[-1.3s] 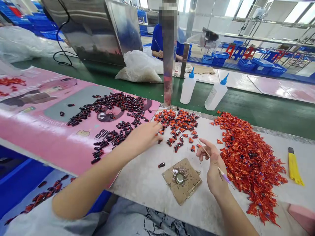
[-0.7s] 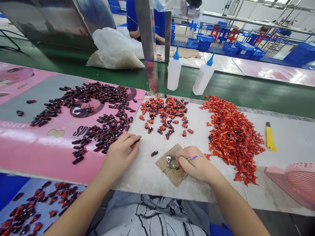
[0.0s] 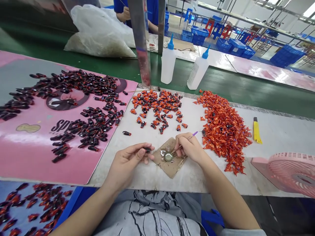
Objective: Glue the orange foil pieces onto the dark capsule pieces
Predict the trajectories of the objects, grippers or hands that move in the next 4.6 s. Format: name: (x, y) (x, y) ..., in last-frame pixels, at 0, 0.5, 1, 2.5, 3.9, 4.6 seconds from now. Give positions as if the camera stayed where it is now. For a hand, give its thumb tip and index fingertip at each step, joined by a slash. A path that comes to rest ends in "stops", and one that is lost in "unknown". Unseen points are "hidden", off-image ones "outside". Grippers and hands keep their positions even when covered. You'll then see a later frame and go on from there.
purple-handled glue applicator stick: (186, 141) (188, 140) (187, 140) (186, 144) (187, 147) (191, 149)
dark capsule piece: (148, 151) (159, 156) (158, 155) (157, 151) stops
left hand: (150, 149)/(151, 146) (161, 155)/(165, 150) (161, 154)/(162, 149) (159, 150)/(159, 147) (160, 151)/(160, 148) (162, 151)/(160, 149)

